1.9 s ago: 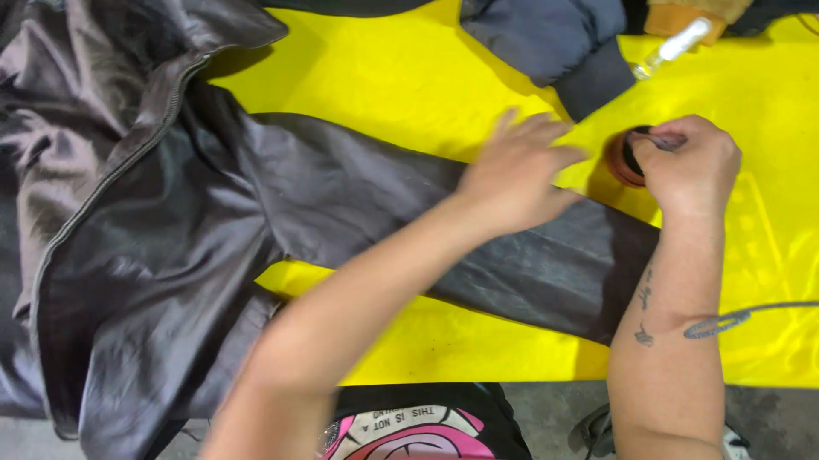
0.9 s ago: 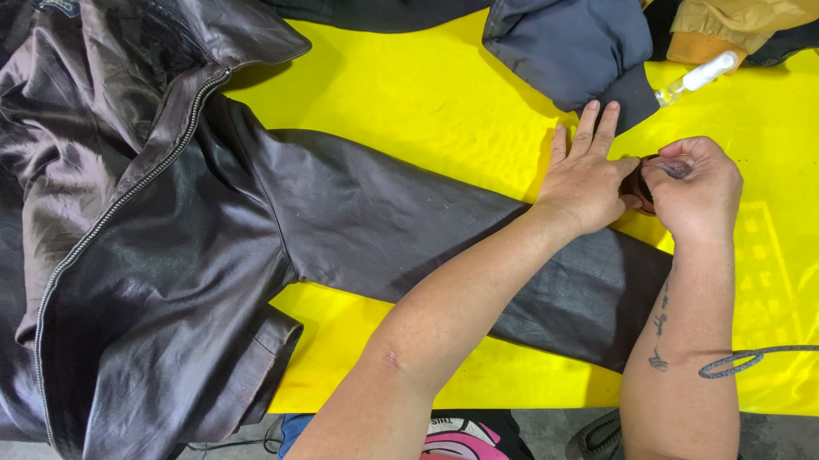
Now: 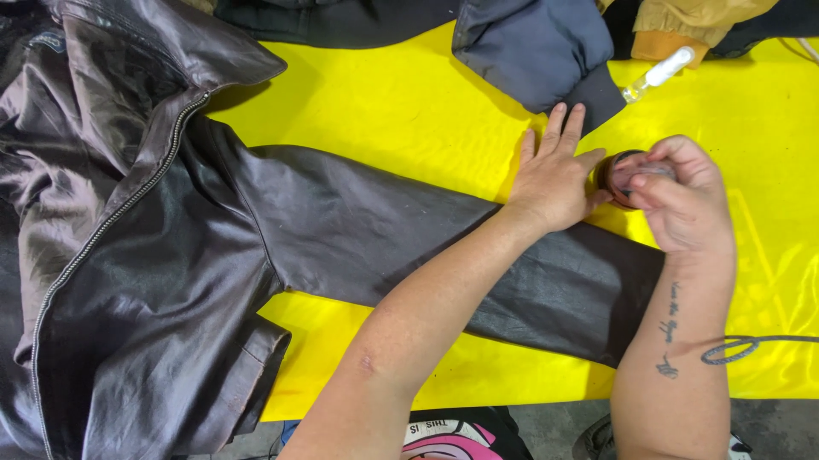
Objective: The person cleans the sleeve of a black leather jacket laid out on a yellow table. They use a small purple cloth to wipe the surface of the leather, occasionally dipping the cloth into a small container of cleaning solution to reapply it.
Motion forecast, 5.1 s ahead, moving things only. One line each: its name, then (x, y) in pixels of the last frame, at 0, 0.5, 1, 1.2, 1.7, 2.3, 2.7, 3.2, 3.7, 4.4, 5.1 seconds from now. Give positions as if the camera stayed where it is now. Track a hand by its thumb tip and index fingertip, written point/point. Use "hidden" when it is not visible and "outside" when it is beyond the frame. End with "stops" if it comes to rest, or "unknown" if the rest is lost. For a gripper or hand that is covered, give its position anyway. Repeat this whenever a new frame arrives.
small purple cloth: (644, 172) (582, 171) (431, 211) (407, 221) (369, 218) (385, 208) (369, 207) (335, 191) (310, 212) (309, 226) (314, 221)
left hand: (609, 192)/(606, 155) (518, 214)/(517, 191) (429, 232)/(424, 200) (402, 236)/(398, 210) (371, 223)/(369, 211) (318, 205)/(318, 188) (289, 216)/(284, 189) (307, 241)/(293, 189) (310, 251)/(293, 190) (304, 265)/(294, 189) (304, 267)/(294, 191)
right hand: (631, 182)/(649, 160) (585, 194)/(591, 167) (447, 231)/(451, 216) (416, 237)/(417, 209) (387, 224)/(384, 202) (383, 220)/(381, 190) (366, 219)/(362, 193) (328, 204)/(322, 181) (303, 217)/(289, 210) (310, 224)/(288, 226) (307, 224)/(293, 216)

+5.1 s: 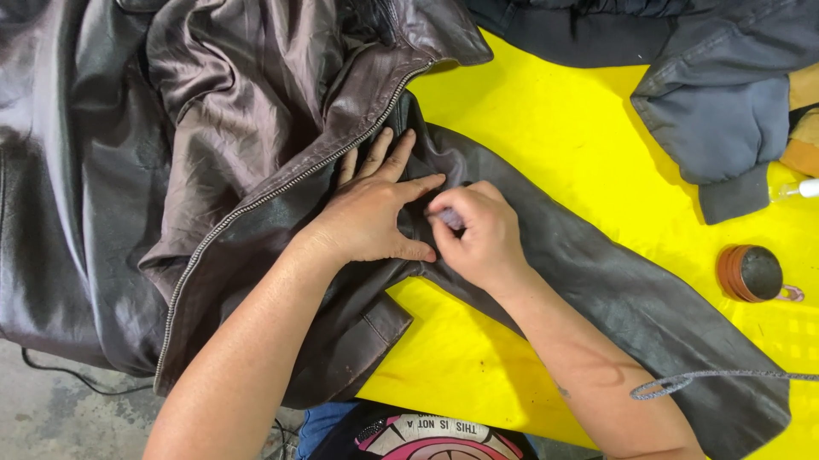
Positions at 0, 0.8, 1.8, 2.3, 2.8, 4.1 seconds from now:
small purple cloth: (449, 218) (471, 194) (453, 208) (464, 203) (443, 212) (447, 219)
left hand: (432, 262)/(436, 181) (429, 248)/(427, 175) (426, 248)/(424, 175) (425, 246)/(426, 172) (432, 251)/(410, 161) (430, 249)/(425, 171)
right hand: (437, 218)/(433, 207) (447, 204)/(458, 184) (438, 207)/(437, 200) (453, 206)/(447, 200) (429, 208)/(428, 200) (434, 217)/(428, 211)

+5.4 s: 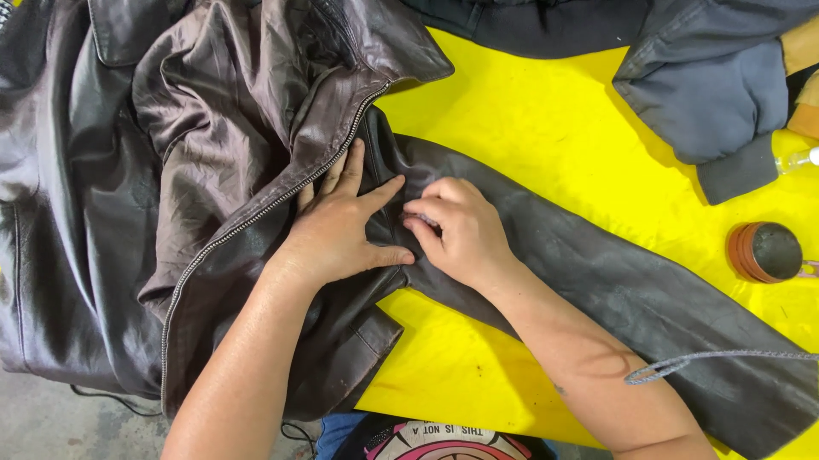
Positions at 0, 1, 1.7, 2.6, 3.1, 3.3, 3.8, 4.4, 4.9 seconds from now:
small purple cloth: (421, 220) (453, 184) (480, 179) (500, 155) (488, 159) (518, 162) (519, 164) (469, 144) (439, 148)
black leather jacket: (284, 245) (284, 245) (273, 245) (287, 243) (283, 242) (286, 237) (294, 225) (285, 224) (285, 224)
left hand: (413, 260)/(393, 183) (402, 211)/(408, 173) (416, 147)/(400, 141) (409, 164)/(417, 141) (400, 141)/(408, 132) (420, 142)/(425, 133) (434, 142)/(425, 132) (439, 180)/(423, 133) (444, 180)/(423, 123)
right hand: (410, 218)/(404, 210) (456, 183)/(443, 173) (482, 162)/(479, 155) (502, 138)/(502, 137) (471, 149)/(475, 133) (501, 151)/(510, 126) (500, 157)/(511, 136) (450, 151)/(452, 129) (437, 152)/(432, 147)

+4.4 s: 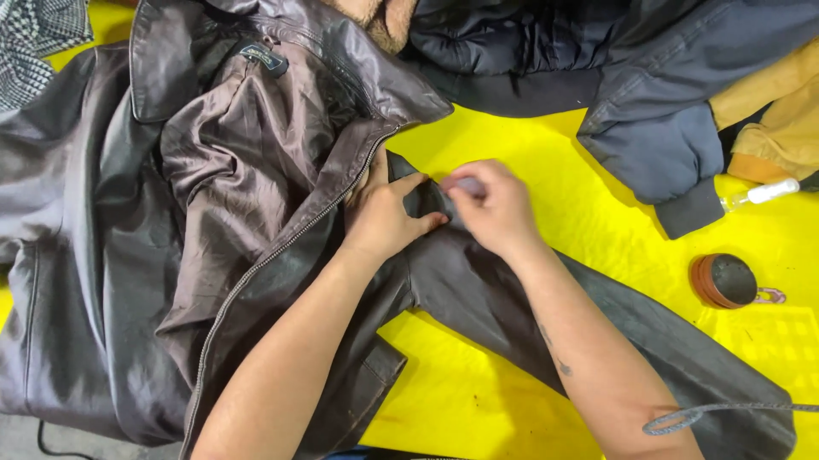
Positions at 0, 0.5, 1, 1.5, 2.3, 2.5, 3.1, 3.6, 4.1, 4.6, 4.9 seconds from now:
small purple cloth: (466, 187) (438, 191) (453, 190) (449, 180) (450, 180) (451, 177) (448, 177) (448, 176) (444, 182) (444, 188) (458, 174)
left hand: (440, 218)/(424, 177) (445, 218)/(424, 169) (447, 215)/(425, 161) (447, 218)/(422, 161) (444, 219)/(414, 160) stops
right hand: (449, 192)/(450, 174) (436, 194)/(431, 189) (447, 197)/(444, 195) (432, 190)/(436, 181) (435, 187)/(434, 179) (436, 181)/(437, 172) (434, 182)/(435, 175) (433, 183)/(434, 175) (433, 187)/(434, 181) (435, 194)/(434, 187) (437, 182)/(438, 174)

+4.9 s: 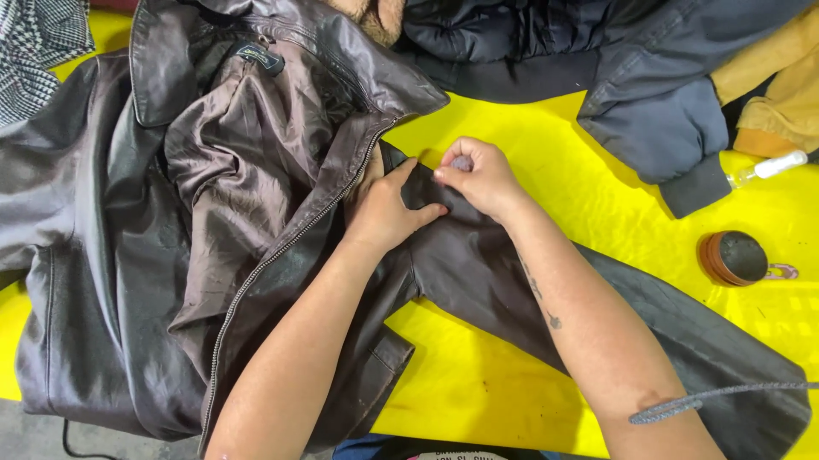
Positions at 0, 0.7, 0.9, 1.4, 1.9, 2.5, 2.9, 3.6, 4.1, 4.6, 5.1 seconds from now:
small purple cloth: (458, 165) (450, 175) (439, 177) (457, 170) (451, 159) (438, 155) (429, 170) (435, 167) (440, 169) (441, 167) (434, 176)
left hand: (446, 210)/(412, 151) (447, 213)/(412, 155) (446, 213)/(412, 156) (444, 212)/(411, 153) (429, 200)/(407, 157) (433, 202)/(405, 156) (434, 203)/(402, 159) (432, 201)/(406, 158) (435, 203)/(409, 159) (433, 198)/(406, 154) (428, 199)/(404, 156)
right hand: (438, 174)/(439, 165) (433, 184)/(434, 176) (429, 182)/(431, 177) (440, 177)/(438, 167) (435, 168)/(440, 153) (423, 166)/(424, 157) (417, 180)/(414, 169) (428, 173)/(421, 168) (432, 175)/(427, 167) (431, 177)/(426, 169) (424, 185)/(420, 179)

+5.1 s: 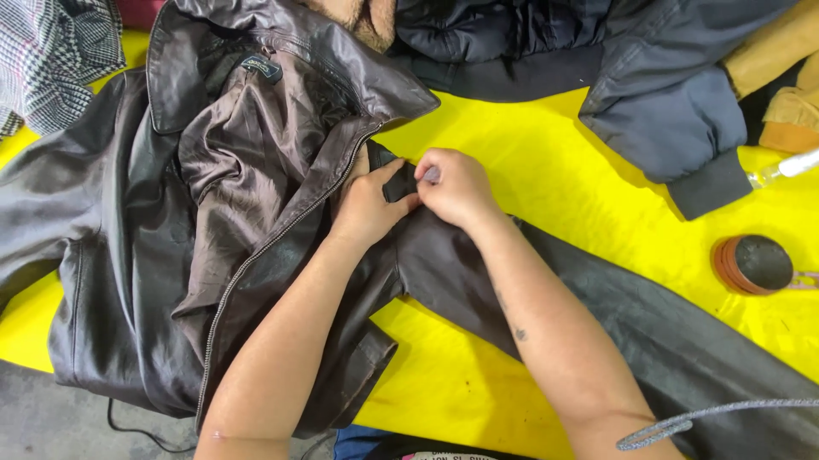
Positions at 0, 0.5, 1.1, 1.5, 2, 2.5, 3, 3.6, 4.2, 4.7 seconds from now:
small purple cloth: (431, 175) (434, 179) (453, 162) (431, 176) (438, 166) (438, 167) (428, 175) (586, 173) (781, 251) (772, 244)
right hand: (422, 184)/(418, 178) (416, 181)/(419, 174) (431, 157)/(436, 156) (415, 187)/(414, 174) (419, 176)/(421, 168) (421, 175)/(423, 166) (414, 181)/(413, 172) (569, 166)/(583, 154) (752, 246)/(770, 248) (743, 243)/(749, 248)

